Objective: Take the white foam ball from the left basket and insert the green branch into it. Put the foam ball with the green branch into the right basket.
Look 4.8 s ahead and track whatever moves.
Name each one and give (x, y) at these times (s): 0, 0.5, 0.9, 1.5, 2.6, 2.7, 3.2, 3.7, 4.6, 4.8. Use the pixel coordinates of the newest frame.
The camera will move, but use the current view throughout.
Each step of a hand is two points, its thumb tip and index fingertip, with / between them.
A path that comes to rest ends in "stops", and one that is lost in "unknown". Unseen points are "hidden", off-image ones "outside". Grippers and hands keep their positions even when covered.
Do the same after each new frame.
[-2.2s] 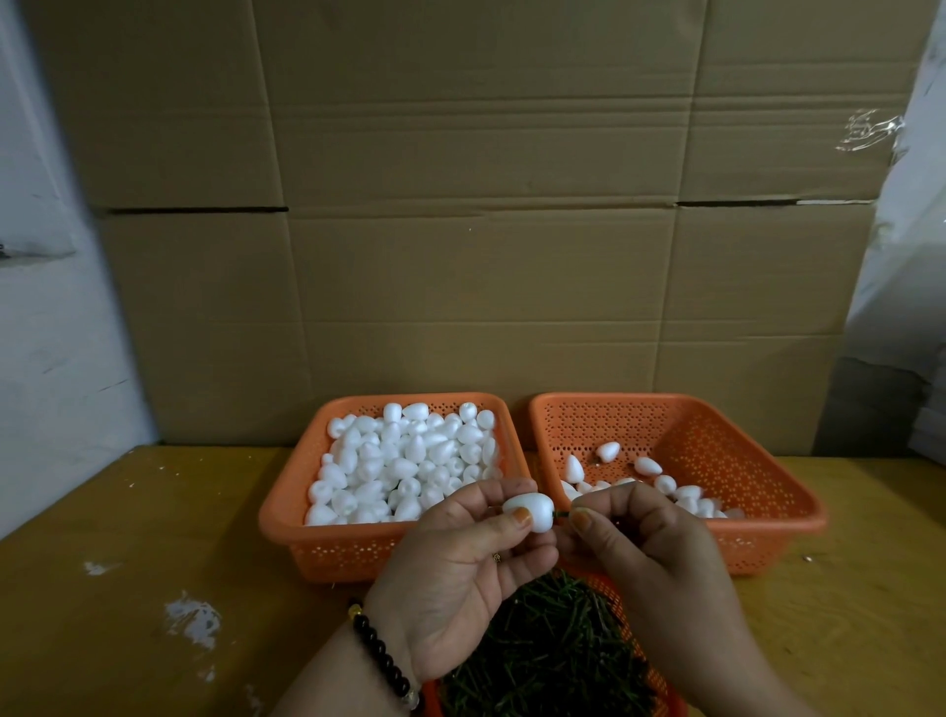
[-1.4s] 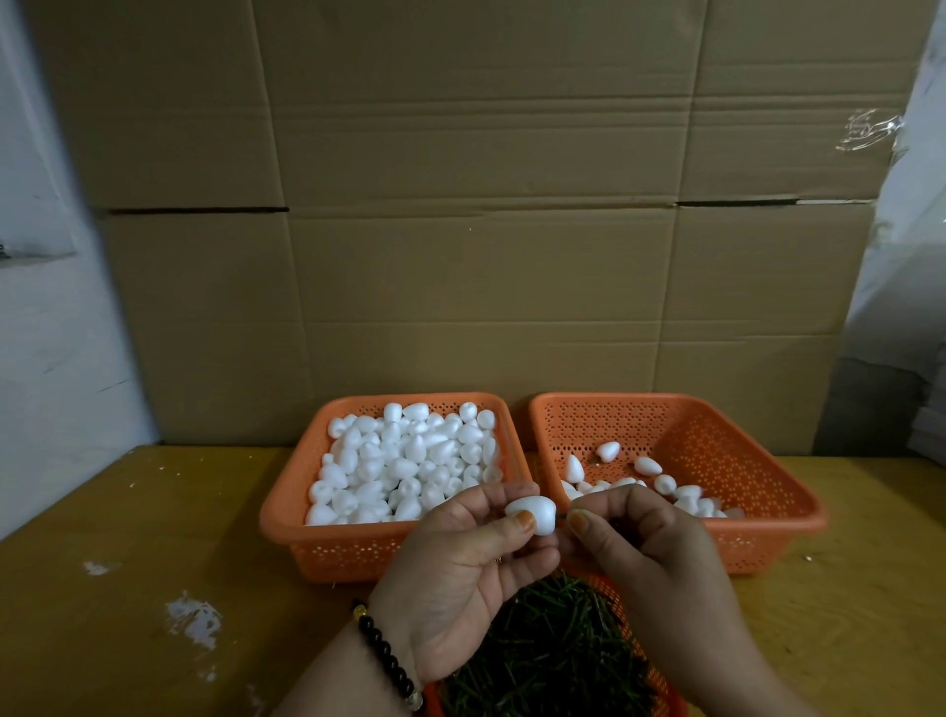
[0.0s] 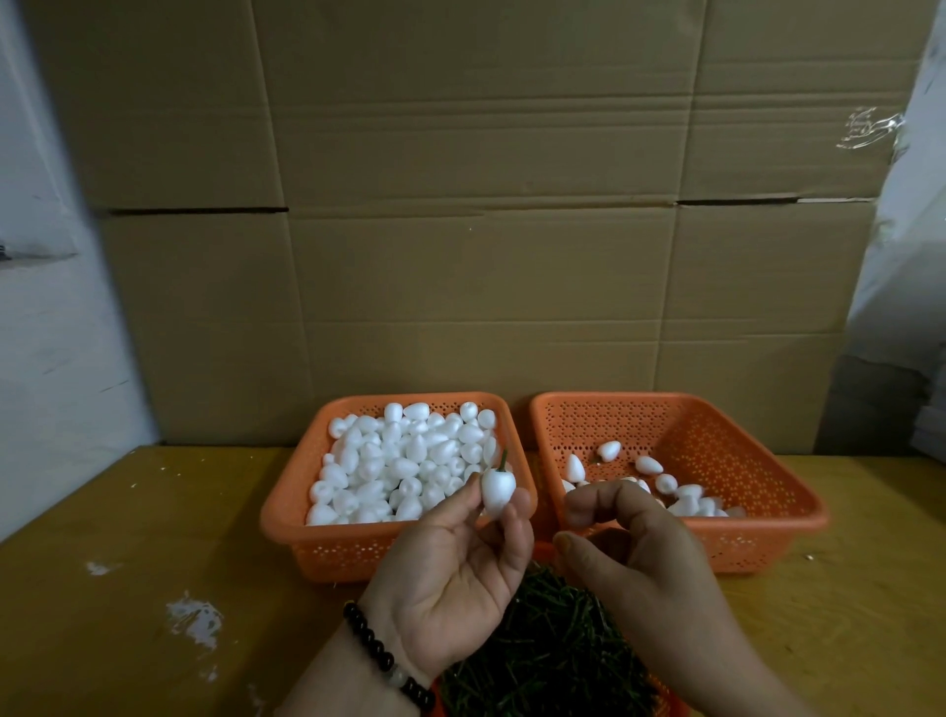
white foam ball: (498, 491) (517, 491) (544, 506) (561, 520) hidden hidden hidden hidden hidden hidden
short green stem: (503, 463) (495, 463) (509, 504) hidden hidden hidden hidden hidden hidden hidden
white foam ball: hidden hidden hidden hidden hidden hidden hidden (457, 464) (480, 474) (487, 475)
left hand: (491, 473)/(531, 472) (505, 479)/(535, 480) (549, 525)/(530, 473) (548, 496)/(574, 510) (459, 509)/(454, 511) (452, 508)/(457, 506) (441, 500)/(460, 481) (460, 476)/(455, 428) (478, 483)/(491, 448) (485, 483)/(492, 458)
right hand: (553, 546)/(561, 516) (551, 545)/(558, 518) (547, 550)/(561, 495) (547, 548)/(546, 503) (527, 692)/(491, 585) (523, 697)/(489, 595) (520, 661)/(505, 617) (519, 642)/(515, 622) (537, 623)/(537, 614) (542, 602)/(545, 595)

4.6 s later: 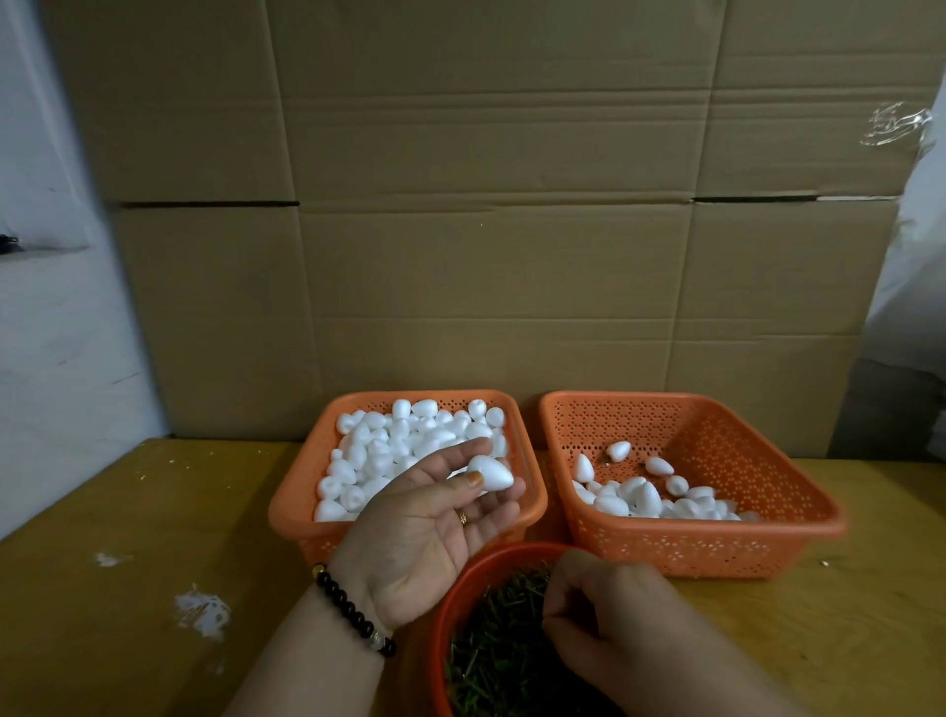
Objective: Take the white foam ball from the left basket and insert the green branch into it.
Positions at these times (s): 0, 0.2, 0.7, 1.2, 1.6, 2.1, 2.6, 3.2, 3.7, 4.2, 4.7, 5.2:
white foam ball: (491, 473) (498, 475) (500, 472) (512, 484) (517, 485) (523, 487) (535, 495) (544, 500) (550, 506) (549, 504) (535, 491) (530, 492)
short green stem: hidden hidden (540, 565) (541, 554) (553, 536) (565, 513) (572, 509) (577, 513) (579, 518) (577, 515) (552, 483) (529, 455)
left hand: (489, 483)/(502, 447) (496, 482)/(503, 457) (504, 478)/(526, 447) (514, 480)/(539, 463) (515, 477)/(542, 463) (526, 483)/(545, 468) (545, 505)/(546, 477) (556, 513)/(558, 483) (565, 523)/(566, 492) (562, 519)/(567, 489) (543, 490)/(558, 476) (526, 482)/(561, 489)
right hand: (548, 626)/(548, 617) (553, 604)/(556, 598) (545, 575)/(535, 565) (544, 568)/(559, 570) (557, 550)/(559, 547) (579, 533)/(567, 507) (582, 528)/(585, 522) (582, 527)/(581, 525) (582, 531)/(580, 529) (578, 531)/(578, 519) (577, 538)/(587, 485) (574, 535)/(580, 483)

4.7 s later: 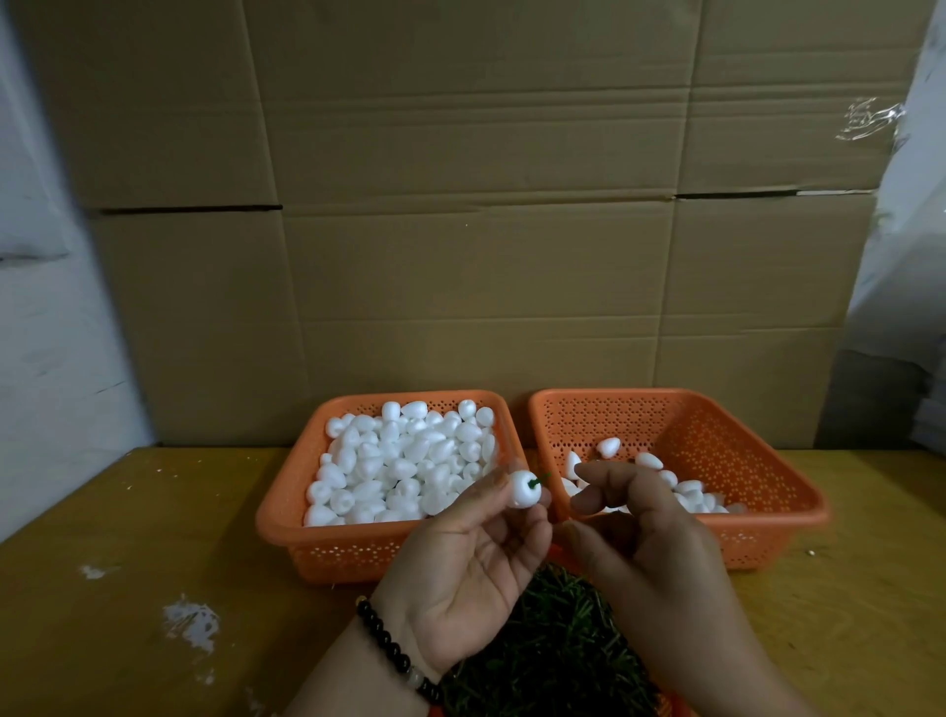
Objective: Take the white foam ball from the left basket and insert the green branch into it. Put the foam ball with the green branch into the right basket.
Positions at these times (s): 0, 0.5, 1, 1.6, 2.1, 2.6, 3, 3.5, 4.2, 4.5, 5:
white foam ball: (522, 489) (517, 490) (540, 491) (568, 510) (655, 465) hidden hidden hidden hidden hidden hidden
short green stem: (538, 480) (515, 453) (507, 474) (533, 499) hidden hidden hidden hidden hidden hidden hidden
left hand: (529, 488)/(545, 473) (512, 480)/(548, 487) (533, 494)/(557, 474) (555, 508)/(586, 502) (530, 496)/(534, 479) (408, 452)/(423, 440) (454, 494)/(444, 492) (492, 486)/(486, 479) (474, 499)/(490, 492) (476, 502)/(492, 494) (465, 468)/(491, 444)
right hand: (564, 535)/(573, 482) (561, 532)/(566, 480) (551, 540)/(562, 492) (554, 535)/(559, 498) (658, 468)/(679, 414) (529, 633)/(523, 561) (516, 677)/(495, 585) (518, 667)/(507, 608) stops

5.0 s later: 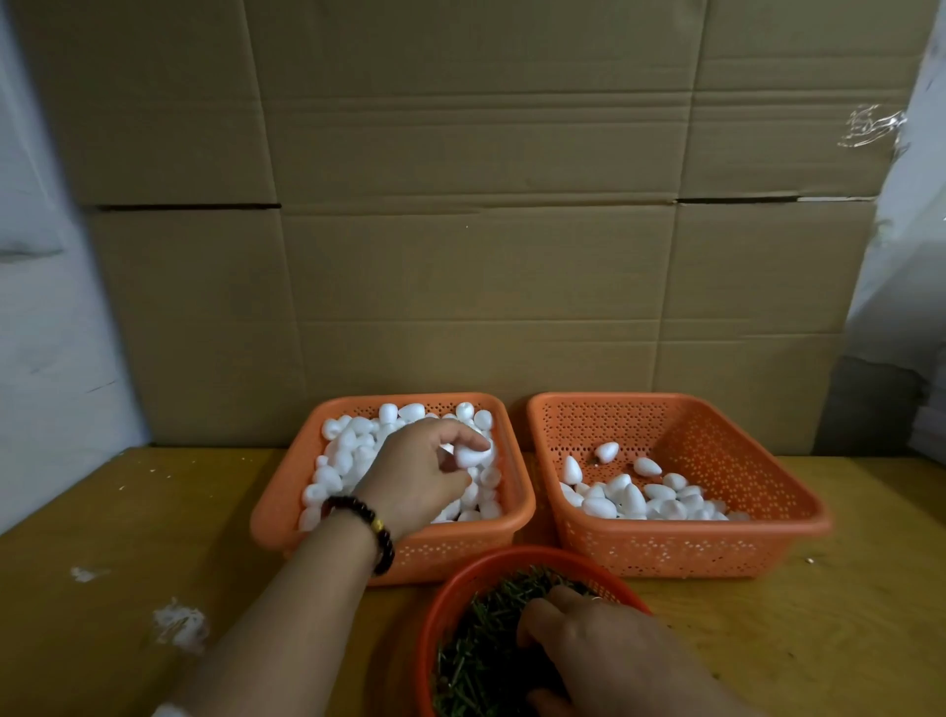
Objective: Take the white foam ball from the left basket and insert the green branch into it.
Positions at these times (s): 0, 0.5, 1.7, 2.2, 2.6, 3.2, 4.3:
white foam ball: (473, 452) (502, 470) (496, 473) (493, 463) (497, 465) (501, 472) (518, 482)
left hand: (463, 473)/(490, 448) (503, 494)/(518, 453) (501, 487)/(513, 459) (489, 466)/(524, 455) (489, 462)/(524, 452) (510, 478)/(514, 453) (513, 487)/(547, 474)
right hand: (515, 671)/(501, 614) (516, 672)/(502, 612) (517, 667)/(501, 620) (515, 666)/(507, 627) (518, 659)/(517, 631) (528, 628)/(543, 637) (600, 521)/(580, 499)

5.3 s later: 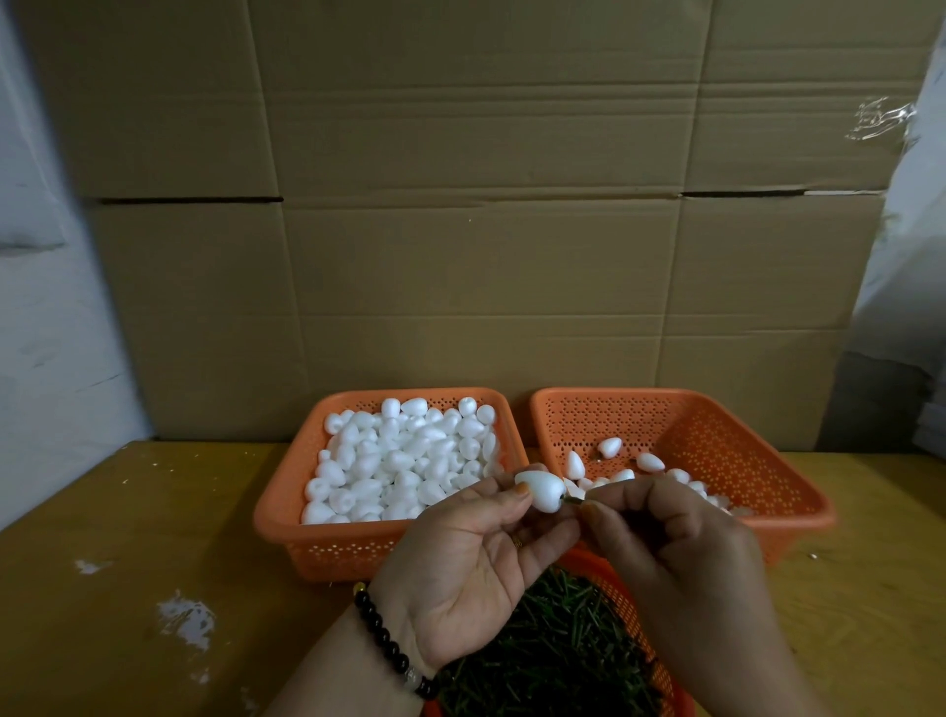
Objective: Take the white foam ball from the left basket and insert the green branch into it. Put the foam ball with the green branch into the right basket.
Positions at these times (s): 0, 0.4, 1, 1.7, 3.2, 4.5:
white foam ball: (541, 491) (544, 493) (544, 493) (548, 498) (567, 502) hidden
left hand: (539, 500)/(565, 477) (545, 502)/(567, 482) (544, 504)/(570, 483) (549, 509)/(572, 488) (553, 489)/(595, 501) (423, 467)/(437, 448)
right hand: (581, 520)/(582, 512) (583, 520)/(582, 515) (583, 520)/(580, 522) (581, 523)/(581, 531) (554, 539)/(572, 499) (618, 510)/(603, 462)

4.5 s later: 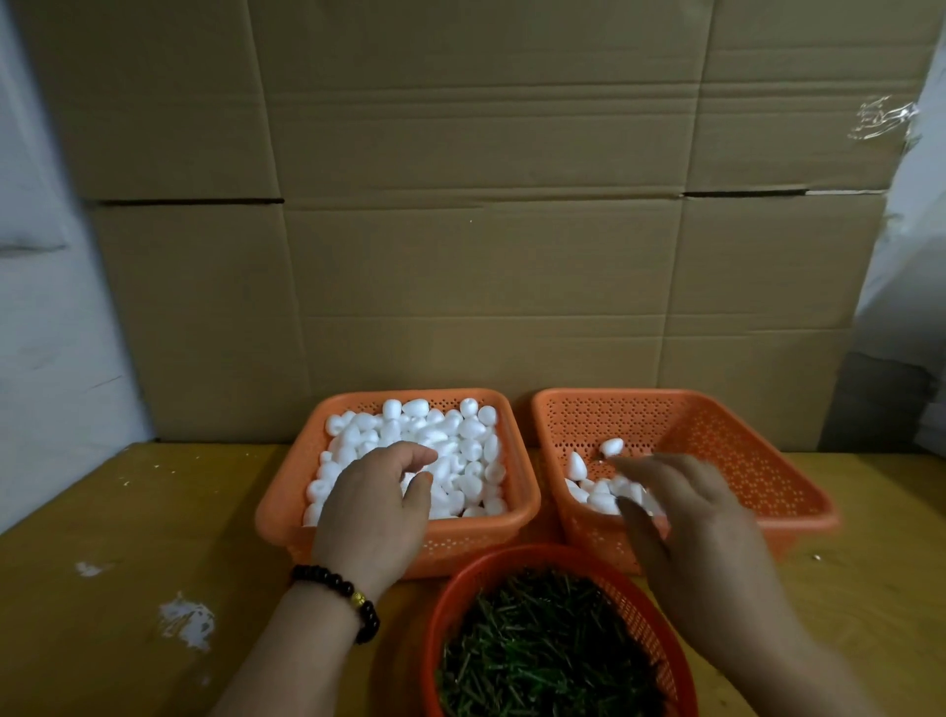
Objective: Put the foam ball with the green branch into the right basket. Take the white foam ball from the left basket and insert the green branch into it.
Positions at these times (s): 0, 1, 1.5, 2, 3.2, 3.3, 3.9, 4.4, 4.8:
white foam ball: hidden (461, 476) (482, 471) (494, 458) (509, 446) (513, 445) (524, 458) (529, 472) (536, 482)
left hand: (425, 468)/(439, 449) (459, 486)/(477, 464) (490, 499)/(489, 457) (498, 463)/(502, 427) (504, 452)/(521, 434) (511, 451)/(524, 426) (530, 468)/(550, 439) (535, 470)/(548, 464) (546, 480)/(557, 477)
right hand: (621, 511)/(606, 463) (522, 665)/(499, 607) (520, 662)/(500, 605) (519, 666)/(499, 605) (528, 642)/(519, 612) (527, 643)/(518, 609) (521, 664)/(536, 623) (549, 561)/(560, 560) (575, 520)/(566, 510)

